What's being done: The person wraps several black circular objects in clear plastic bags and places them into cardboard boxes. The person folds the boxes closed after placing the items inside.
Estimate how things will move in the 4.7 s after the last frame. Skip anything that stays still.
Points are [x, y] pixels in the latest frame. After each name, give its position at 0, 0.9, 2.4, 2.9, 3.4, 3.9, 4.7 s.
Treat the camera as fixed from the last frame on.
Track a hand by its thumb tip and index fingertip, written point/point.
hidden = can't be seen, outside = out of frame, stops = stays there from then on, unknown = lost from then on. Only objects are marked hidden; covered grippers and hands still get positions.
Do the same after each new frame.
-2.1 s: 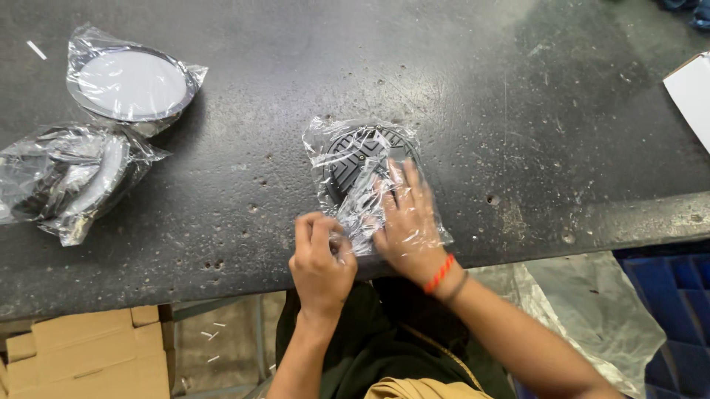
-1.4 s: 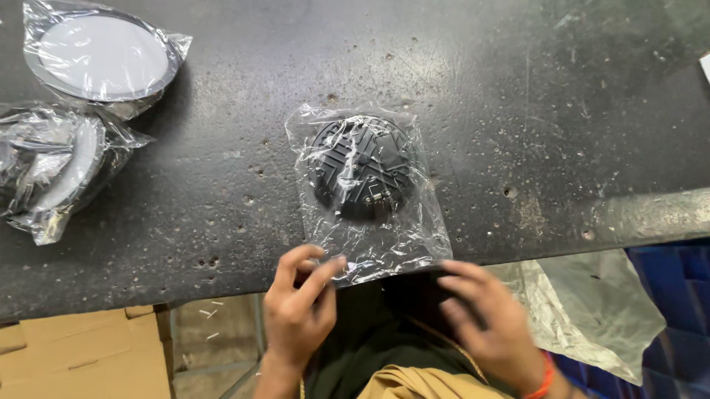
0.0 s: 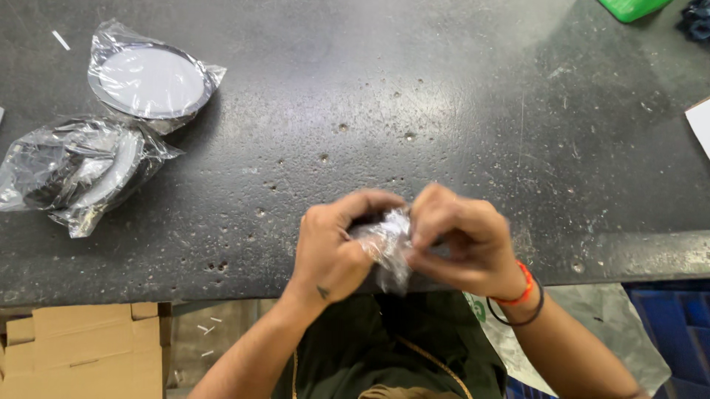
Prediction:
black round light in clear plastic bag: [390, 238] [336, 215] hidden hidden hidden hidden [211, 82]
black round light with ribbed back: hidden hidden outside outside outside outside [574, 101]
black round light with white face: hidden hidden hidden hidden hidden outside [557, 138]
left hand: [394, 232]/[397, 198] [366, 206]/[371, 160] unknown
right hand: [407, 256]/[422, 244] [411, 216]/[404, 201] outside outside outside outside [578, 111]/[565, 106]

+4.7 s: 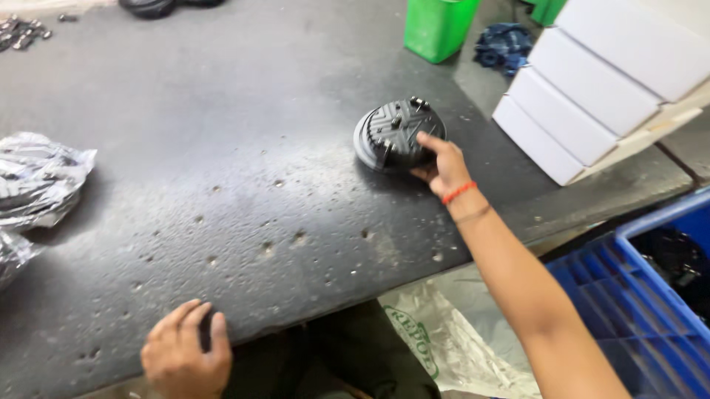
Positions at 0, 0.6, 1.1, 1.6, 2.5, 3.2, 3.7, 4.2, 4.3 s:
clear plastic bag: hidden hidden hidden hidden hidden outside [399, 339] [308, 288] [306, 292]
clear plastic bag: hidden hidden hidden hidden hidden [580, 387] [335, 323] [242, 258] [240, 260]
white plastic sack with green print: [455, 338] [455, 338] [500, 330] outside [538, 356] [530, 394] [422, 338] stops
left hand: [222, 306]/[213, 297] [228, 320]/[224, 312] [448, 331]/[442, 300] [423, 365]/[449, 314] [386, 371]/[423, 299] [454, 345]/[469, 300] [287, 310]/[302, 238] [224, 262]/[224, 249] [220, 258]/[219, 246]
right hand: [423, 134]/[417, 133] [455, 134]/[458, 135] [426, 388]/[422, 376] [469, 370]/[483, 369] [385, 310]/[385, 311] [619, 390]/[604, 391] [411, 291]/[400, 295] [322, 222]/[313, 239] [326, 222]/[317, 243]

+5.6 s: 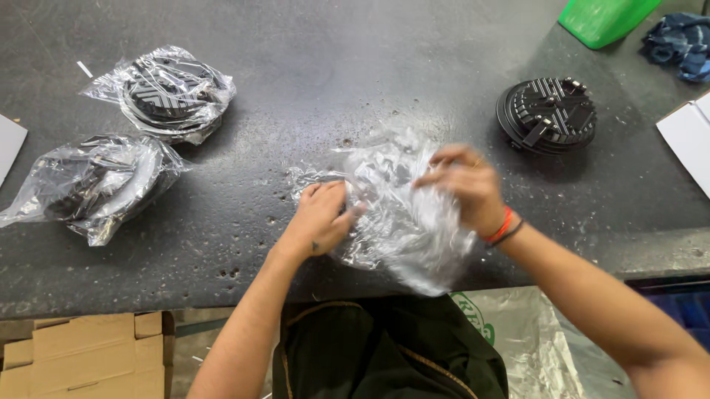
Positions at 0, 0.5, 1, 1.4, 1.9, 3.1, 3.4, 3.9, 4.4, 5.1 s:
black round light with ribbed back: [549, 111] [549, 111] [549, 111] [545, 112] [519, 210] [425, 147] [383, 110] [365, 117] [379, 99] [379, 99]
clear plastic bag: [410, 211] [391, 161] [387, 152] [395, 142] [395, 141] [421, 126] [377, 110] [365, 121] [382, 112] [382, 112]
clear plastic bag: [327, 205] [307, 203] [307, 203] [307, 203] [307, 203] [307, 203] [307, 203] [307, 203] [300, 218] [349, 210]
left hand: [361, 210]/[356, 200] [438, 241]/[414, 165] [409, 206]/[415, 179] [385, 191]/[427, 157] [441, 162]/[442, 151] [401, 186]/[392, 187] [364, 165]/[356, 168] [354, 171]/[345, 160] [377, 155]/[353, 153] [408, 233]/[391, 202]
right hand: [440, 174]/[433, 181] [455, 175]/[444, 169] [430, 192]/[432, 183] [507, 153]/[538, 122] [542, 252]/[552, 228] [414, 191]/[423, 157] [381, 159]/[379, 130] [377, 153]/[392, 109] [372, 210]/[373, 205] [406, 215]/[424, 214]

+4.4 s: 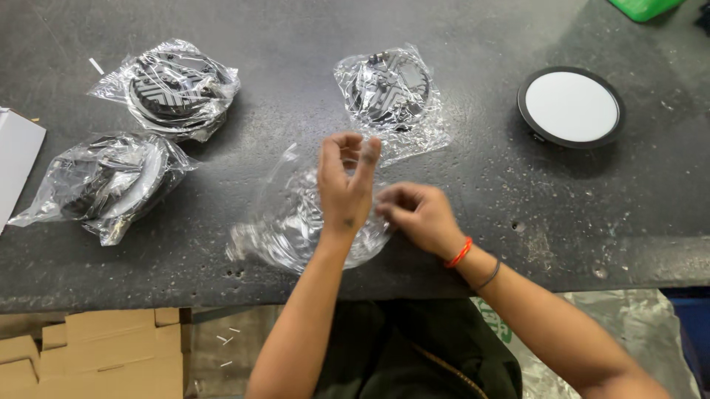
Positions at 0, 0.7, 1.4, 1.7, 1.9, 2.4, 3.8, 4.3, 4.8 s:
black round light with white face: [570, 107] [570, 107] [581, 103] [602, 106] [634, 102] [462, 279] [445, 252] [443, 236] [379, 226]
clear plastic bag: [305, 219] [352, 215] [331, 207] [349, 207] [347, 205] [344, 223] [408, 197] [402, 205] [350, 218]
left hand: [387, 151]/[362, 149] [419, 233]/[402, 200] [376, 214]/[373, 190] [364, 210]/[379, 176] [367, 202]/[383, 184] [392, 200]/[395, 183] [421, 254]/[410, 232] [394, 262]/[386, 266] [420, 210]/[422, 194]
right hand: [384, 206]/[384, 201] [419, 212]/[438, 211] [533, 130]/[578, 99] [555, 125]/[602, 101] [640, 92]/[649, 93] [477, 282]/[476, 258] [469, 251]/[467, 230] [476, 228]/[481, 210] [431, 273]/[436, 249]

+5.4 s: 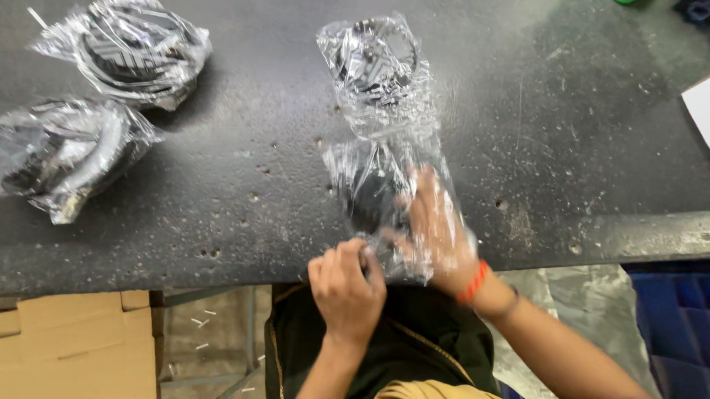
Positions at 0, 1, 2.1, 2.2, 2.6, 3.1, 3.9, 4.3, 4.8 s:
black round light with ribbed back: [375, 61] [375, 61] [375, 61] [375, 61] [375, 61] [375, 61] [421, 155] [486, 176] [463, 205]
black round light with white face: [388, 199] [383, 210] [421, 203] [432, 195] [423, 183] [206, 188] [181, 190] stops
clear plastic bag: [378, 75] [378, 75] [378, 75] [378, 75] [378, 75] [378, 75] [421, 169] [494, 166] [465, 208]
clear plastic bag: [394, 202] [385, 231] [427, 211] [437, 200] [423, 181] [212, 188] [186, 187] stops
left hand: [370, 245]/[359, 236] [303, 299]/[317, 274] [411, 215]/[443, 179] [411, 219]/[455, 191] [414, 179]/[412, 164] [172, 193]/[135, 174] [361, 203]/[395, 168] [483, 236]/[485, 141] [447, 208]/[466, 174]
right hand: [385, 234]/[403, 197] [465, 292]/[470, 258] [450, 224]/[471, 207] [449, 207]/[459, 182] [434, 197]/[434, 182] [429, 102]/[449, 68] [465, 216]/[459, 190] [490, 185]/[494, 177] [480, 238]/[496, 223]

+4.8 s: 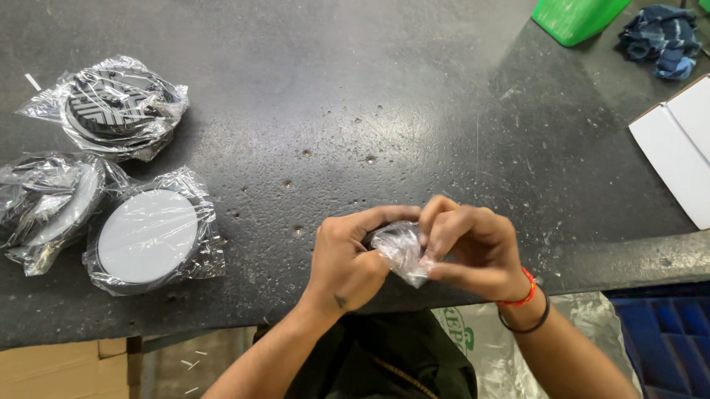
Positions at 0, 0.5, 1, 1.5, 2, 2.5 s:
black round light with ribbed back: [399, 246] [398, 223] [237, 215] [141, 217] [134, 203] [127, 197]
clear plastic bag: [401, 248] [394, 218] [239, 212] [144, 216] [136, 203] [130, 196]
left hand: [401, 244]/[417, 211] [384, 219]/[384, 212] [248, 255]/[244, 220] [217, 222]/[198, 199] [218, 212]/[202, 189] [202, 204]/[140, 187]
right hand: [430, 274]/[443, 259] [410, 239]/[404, 221] [413, 227]/[408, 211] [405, 222]/[403, 215] [450, 226]/[450, 223] [436, 239]/[436, 236]

